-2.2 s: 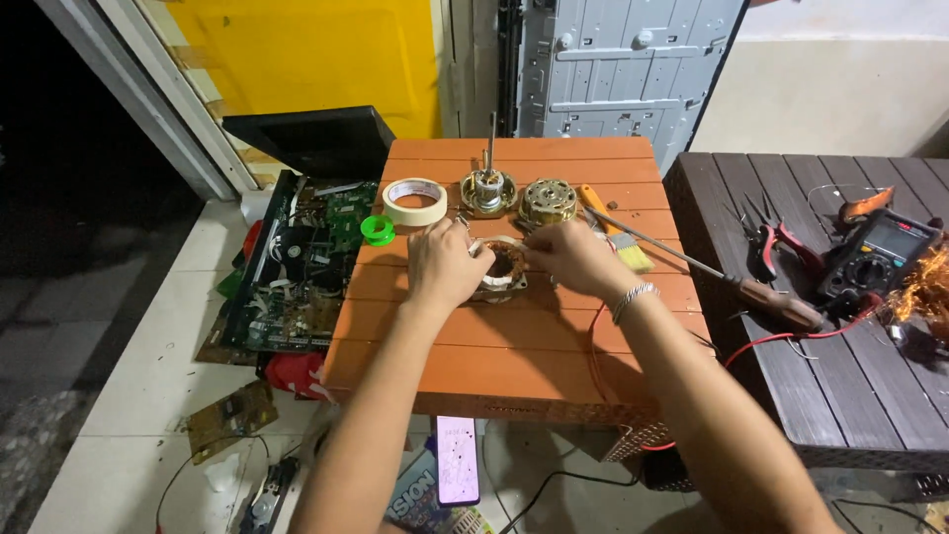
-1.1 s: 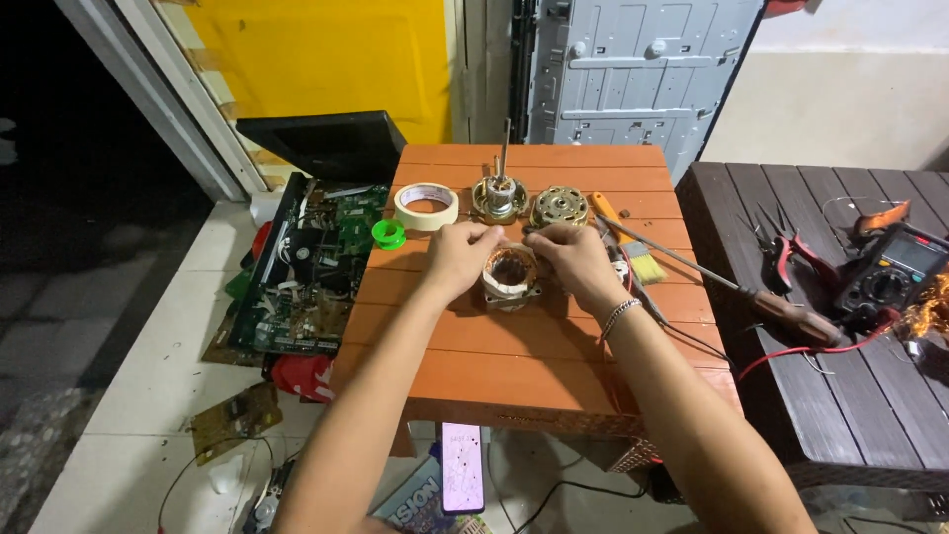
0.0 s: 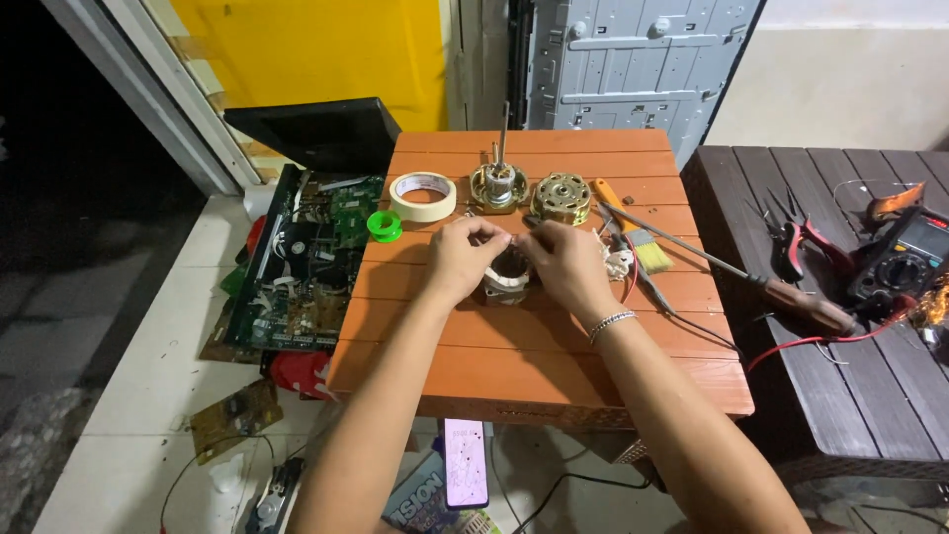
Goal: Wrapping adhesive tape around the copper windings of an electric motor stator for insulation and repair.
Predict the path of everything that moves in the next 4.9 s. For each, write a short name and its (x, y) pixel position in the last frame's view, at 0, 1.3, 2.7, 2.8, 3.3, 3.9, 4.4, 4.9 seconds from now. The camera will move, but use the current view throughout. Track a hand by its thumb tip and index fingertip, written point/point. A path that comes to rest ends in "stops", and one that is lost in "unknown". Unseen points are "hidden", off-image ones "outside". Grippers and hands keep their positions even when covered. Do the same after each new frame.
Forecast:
ring-shaped motor stator: (506, 271) (503, 270) (512, 223) (513, 223) (509, 223) (522, 243) (513, 272) (512, 273)
roll of masking tape: (423, 196) (423, 196) (423, 196) (423, 196) (423, 196) (423, 196) (423, 191) (460, 173)
left hand: (502, 241)/(503, 236) (490, 245)/(468, 258) (503, 230)/(504, 205) (504, 232)/(505, 209) (495, 228)/(491, 217) (421, 193)/(424, 179) (436, 216)/(434, 202) (501, 208)/(477, 192)
right hand: (521, 243)/(528, 243) (513, 246)/(527, 252) (517, 240)/(524, 199) (518, 246)/(529, 197) (522, 245)/(530, 190) (533, 226)/(534, 224) (526, 248)/(536, 259) (522, 250)/(542, 258)

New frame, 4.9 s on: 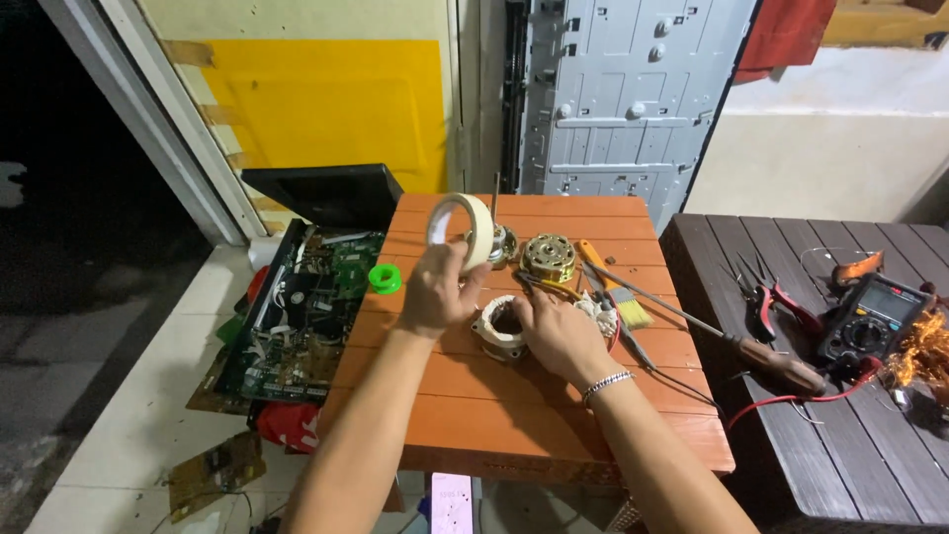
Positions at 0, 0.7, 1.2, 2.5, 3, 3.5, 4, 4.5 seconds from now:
roll of masking tape: (460, 233) (467, 240) (490, 239) (472, 230) (445, 223) (450, 224) (461, 228) (462, 238)
left hand: (496, 265)/(475, 250) (508, 267)/(487, 263) (501, 270)/(493, 258) (484, 262)/(482, 250) (478, 243)/(466, 244) (476, 250)/(471, 241) (487, 255)/(486, 246) (491, 254)/(481, 263)
right hand: (516, 304)/(534, 312) (506, 244)/(507, 242) (524, 248)/(528, 248) (503, 244)/(512, 241) (513, 244)/(524, 207) (508, 251)/(518, 217) (508, 254)/(514, 222) (496, 256)/(501, 253)

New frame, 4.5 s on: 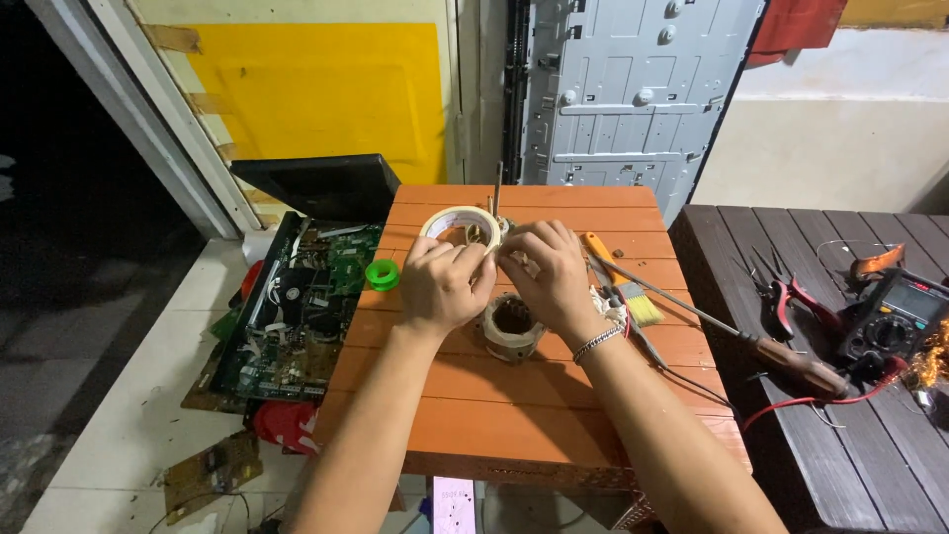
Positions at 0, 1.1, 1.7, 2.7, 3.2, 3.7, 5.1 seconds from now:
ring-shaped motor stator: (512, 325) (512, 325) (509, 323) (504, 286) (505, 284) (509, 291) (505, 296)
roll of masking tape: (460, 237) (421, 250) stops
strip of masking tape: (504, 254) (521, 231) (517, 232) (512, 253) (522, 245) (534, 239) (511, 275)
left hand: (492, 253)/(481, 262) (444, 254)/(437, 253) (520, 306)/(514, 292) (491, 288)/(489, 271) (497, 288)/(492, 257) (502, 299)/(497, 268) (493, 256)/(488, 272)
right hand: (497, 255)/(502, 252) (524, 238)/(522, 219) (521, 243)/(519, 220) (527, 256)/(516, 248) (529, 263)/(519, 234) (534, 239)/(533, 230) (524, 279)/(525, 273)

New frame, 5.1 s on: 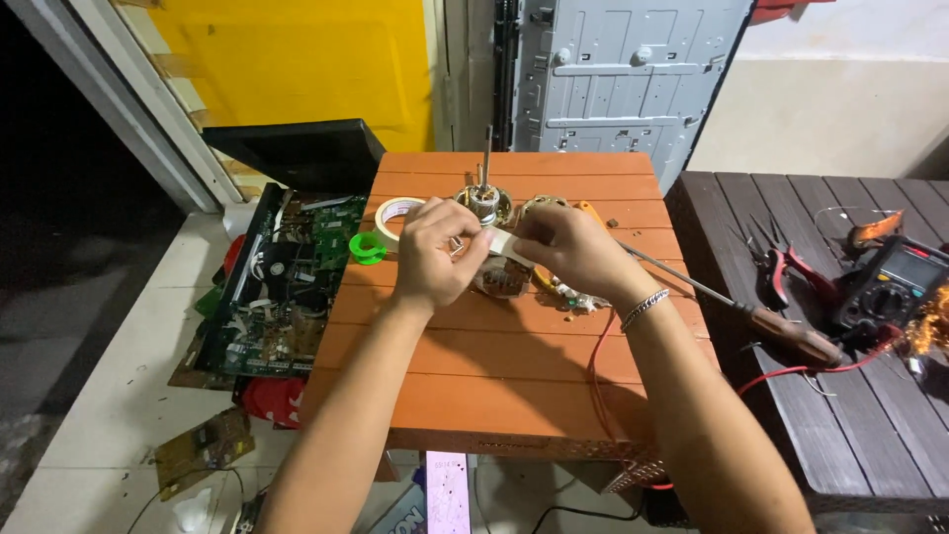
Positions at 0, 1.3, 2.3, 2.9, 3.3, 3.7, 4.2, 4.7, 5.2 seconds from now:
ring-shaped motor stator: (501, 268) (517, 265) (514, 264) (511, 263) (508, 265) (512, 255) (494, 235) (498, 248) (538, 238)
strip of masking tape: (507, 246) (519, 269) (513, 269) (506, 266) (506, 265) hidden hidden hidden hidden
left hand: (488, 227)/(483, 244) (499, 250)/(485, 264) (495, 255)/(472, 270) (525, 270)/(531, 217) (486, 264)/(524, 237) (483, 239)/(516, 200) (482, 223)/(476, 175) (491, 236)/(481, 223) (532, 239)/(521, 204)
right hand: (521, 250)/(522, 244) (539, 276)/(544, 250) (534, 282)/(539, 254) (533, 280)/(537, 261) (524, 281)/(538, 259) (538, 254)/(521, 212) (516, 255)/(518, 211) (511, 255)/(517, 209) (552, 231)/(555, 206)

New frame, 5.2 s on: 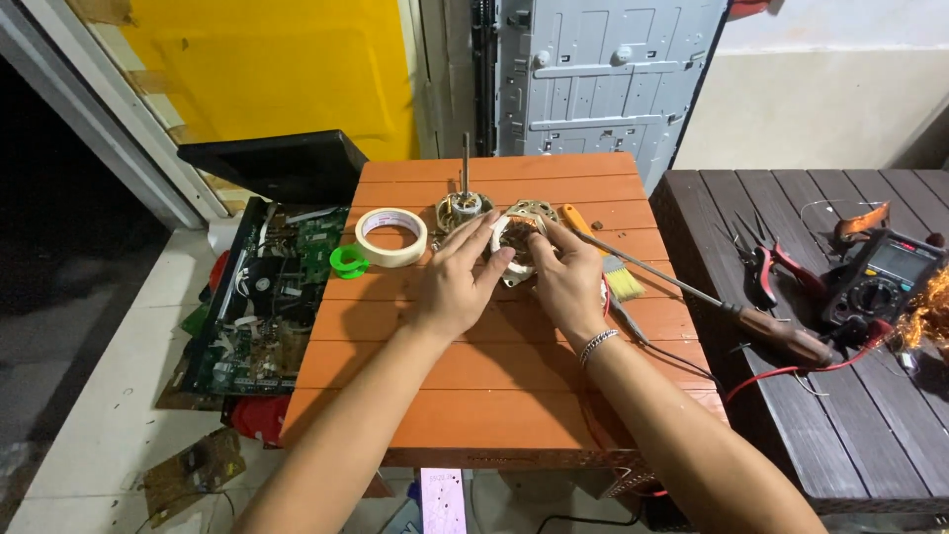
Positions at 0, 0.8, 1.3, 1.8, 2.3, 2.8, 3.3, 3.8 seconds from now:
ring-shaped motor stator: (517, 248) (493, 264) (480, 262) (485, 261) (498, 268) (502, 269) (487, 263) (504, 255)
left hand: (513, 249)/(501, 214) (502, 256)/(505, 225) (470, 243)/(475, 233) (475, 245)/(480, 248) (484, 241)/(484, 226) (502, 251)/(495, 238) (481, 241)/(475, 233) (484, 242)/(489, 220)
right hand: (534, 239)/(536, 214) (509, 256)/(504, 224) (495, 249)/(486, 218) (545, 217)/(527, 214) (508, 247)/(499, 214) (514, 246)/(504, 215) (517, 245)/(508, 220) (525, 241)/(518, 212)

